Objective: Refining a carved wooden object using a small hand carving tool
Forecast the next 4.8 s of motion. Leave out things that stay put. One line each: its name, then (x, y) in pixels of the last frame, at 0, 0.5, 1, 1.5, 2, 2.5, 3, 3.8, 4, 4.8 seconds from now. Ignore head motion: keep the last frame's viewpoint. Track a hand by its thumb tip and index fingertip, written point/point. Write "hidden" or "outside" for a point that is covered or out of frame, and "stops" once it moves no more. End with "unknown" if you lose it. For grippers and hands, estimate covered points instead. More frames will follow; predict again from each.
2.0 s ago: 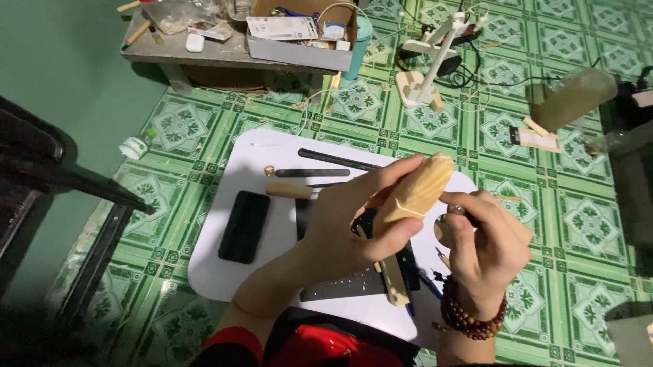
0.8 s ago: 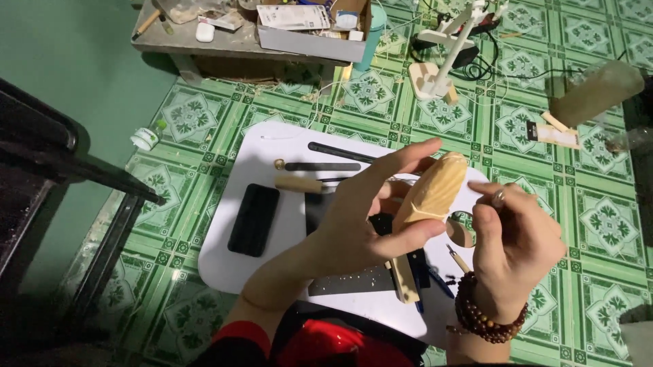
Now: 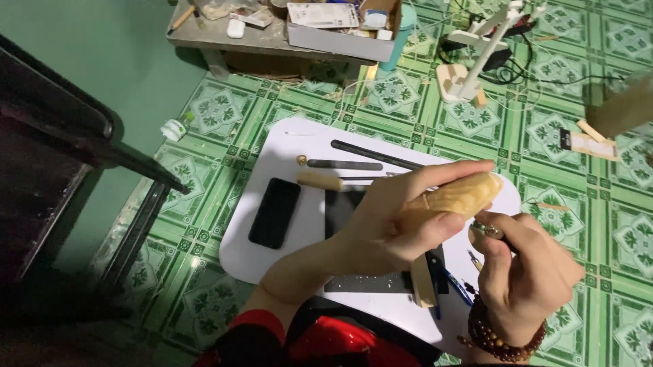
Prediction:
small dark-handled carving knife: (492, 232) (474, 231) (462, 233) (456, 230) hidden hidden hidden (468, 223) (457, 224) (467, 220)
left hand: (452, 223)/(479, 167) (468, 248)/(479, 160) (469, 244)/(479, 162) (468, 239)/(480, 165) (473, 242)/(480, 159) (475, 236)/(469, 163) (475, 237)/(470, 165) (481, 242)/(479, 170) (473, 238)/(475, 162) (478, 229)/(472, 162)
right hand: (484, 225)/(483, 220) (473, 225)/(472, 218) (473, 227)/(470, 224) (473, 224)/(464, 220) (468, 227)/(460, 220) (472, 216)/(463, 220) (470, 216)/(461, 219) (484, 215)/(475, 218) (473, 217)/(462, 219) (476, 220)/(468, 215)

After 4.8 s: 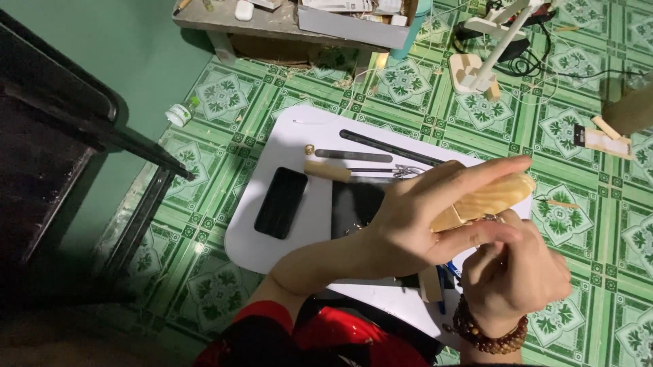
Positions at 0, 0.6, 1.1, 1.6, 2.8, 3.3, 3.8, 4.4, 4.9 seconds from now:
pale carved wooden piece: (482, 202) (478, 205) (490, 186) (482, 179) (468, 153) (474, 164) (471, 180) (449, 164) (460, 177)
small dark-handled carving knife: (492, 219) (485, 225) (504, 216) (581, 267) hidden hidden hidden (531, 229) (514, 202)
left hand: (508, 231)/(509, 161) (502, 239)/(511, 161) (472, 209)/(504, 141) (485, 220)/(494, 124) (453, 171)/(496, 108) (459, 188)/(506, 126) (475, 184)/(510, 137) (455, 158)/(478, 123) (479, 168)/(499, 138)
right hand: (503, 220)/(492, 214) (495, 226)/(484, 222) (501, 217)/(496, 207) (593, 279)/(547, 252) (575, 246)/(568, 265) unknown

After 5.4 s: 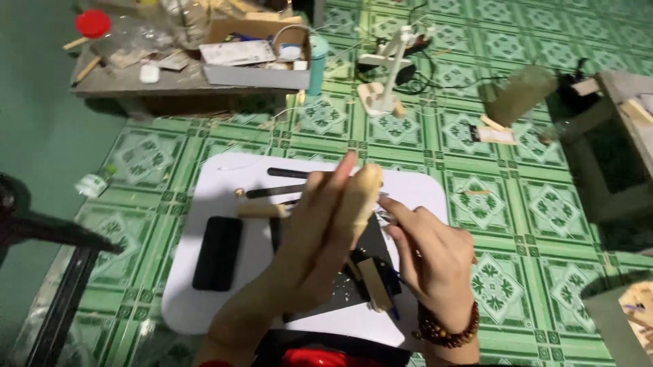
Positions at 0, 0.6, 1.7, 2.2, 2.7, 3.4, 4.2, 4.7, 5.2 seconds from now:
pale carved wooden piece: (357, 204) (363, 216) (356, 220) (353, 221) (356, 213) (360, 214) (360, 218) (355, 219) (344, 210)
small dark-handled carving knife: (388, 218) (390, 235) (389, 232) (382, 238) (387, 226) (391, 225) (388, 234) (382, 233) (376, 218)
left hand: (350, 221)/(356, 159) (379, 252)/(369, 175) (384, 249)/(362, 181) (383, 248)/(356, 186) (390, 238)/(357, 177) (392, 237)/(360, 178) (385, 254)/(369, 186) (378, 249)/(357, 189) (378, 234)/(347, 180)
right hand: (386, 221)/(384, 199) (390, 236)/(388, 221) (393, 229)/(391, 219) (361, 233)/(386, 234) (388, 221)/(388, 211) (390, 217)/(393, 203) (400, 228)/(390, 222) (380, 226)/(387, 224) (368, 217)/(375, 206)

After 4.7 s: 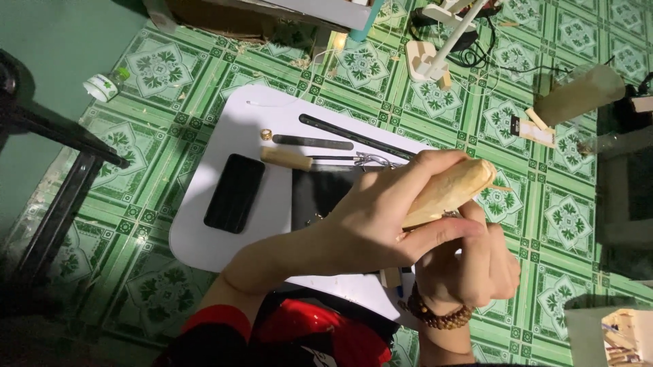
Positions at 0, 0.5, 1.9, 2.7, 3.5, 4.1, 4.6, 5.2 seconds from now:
pale carved wooden piece: (447, 194) (437, 180) (449, 165) (501, 200) (439, 144) (459, 196) (467, 193) (445, 200)
small dark-handled carving knife: (452, 214) (449, 198) (458, 198) (567, 223) (482, 215) (518, 209) (477, 221) (464, 226)
left hand: (464, 232)/(465, 160) (473, 216)/(453, 148) (450, 184)/(445, 143) (464, 234)/(479, 185) (439, 190)/(457, 120) (447, 229)/(454, 177) (454, 226)/(495, 193) (468, 231)/(462, 182)
right hand: (454, 207)/(459, 206) (443, 194)/(450, 184) (456, 199)/(459, 184) (504, 218)/(522, 158) (493, 213)/(504, 185) (512, 222)/(540, 195) (474, 214)/(483, 197) (491, 219)/(480, 215)

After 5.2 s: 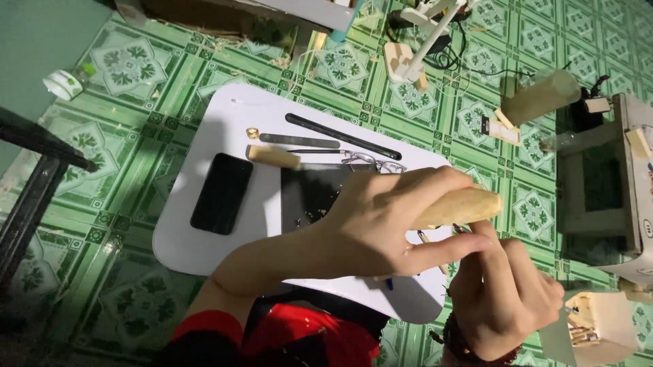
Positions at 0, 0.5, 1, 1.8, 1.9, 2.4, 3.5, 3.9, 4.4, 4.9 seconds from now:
pale carved wooden piece: (455, 209) (462, 218) (466, 218) (466, 219) (463, 219) (463, 213) (468, 213) (469, 211) (469, 218) (470, 226)
small dark-handled carving knife: (462, 230) (468, 237) (465, 238) (468, 239) (467, 238) (464, 230) (467, 232) (459, 234) (450, 237) (463, 251)
left hand: (478, 241)/(475, 191) (478, 256)/(484, 202) (474, 260)/(488, 199) (472, 260)/(478, 194) (474, 261)/(477, 195) (470, 241)/(478, 192) (477, 247)/(484, 190) (472, 232)/(478, 183) (465, 239)/(481, 189) (463, 286)/(485, 198)
right hand: (489, 223)/(479, 220) (499, 233)/(485, 232) (481, 230)/(480, 222) (486, 230)/(487, 223) (492, 232)/(490, 222) (484, 224)/(479, 217) (485, 221)/(482, 218) (483, 223)/(474, 220) (468, 233)/(462, 223) (459, 257)/(466, 239)

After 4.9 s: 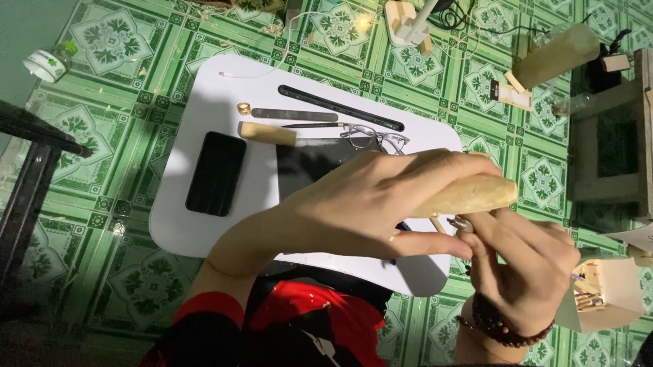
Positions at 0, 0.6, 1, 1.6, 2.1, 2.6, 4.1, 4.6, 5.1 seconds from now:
pale carved wooden piece: (468, 196) (463, 206) (466, 215) (488, 178) (475, 180) (460, 193) (449, 180) (455, 179) (462, 166)
small dark-handled carving knife: (461, 224) (449, 227) (451, 234) (468, 224) (463, 210) (464, 216) (546, 253) (571, 303) (599, 361)
left hand: (461, 258)/(484, 165) (457, 257)/(488, 177) (449, 267)/(492, 187) (483, 242)/(510, 121) (487, 238)/(500, 137) (477, 234)/(488, 153) (442, 159)/(495, 151) (445, 188)/(488, 143) (438, 218)/(509, 106)
right hand: (457, 231)/(464, 211) (455, 234)/(462, 218) (452, 241)/(456, 228) (476, 215)/(478, 197) (471, 214)/(476, 192) (483, 207)/(480, 199) (558, 258)/(509, 247) unknown

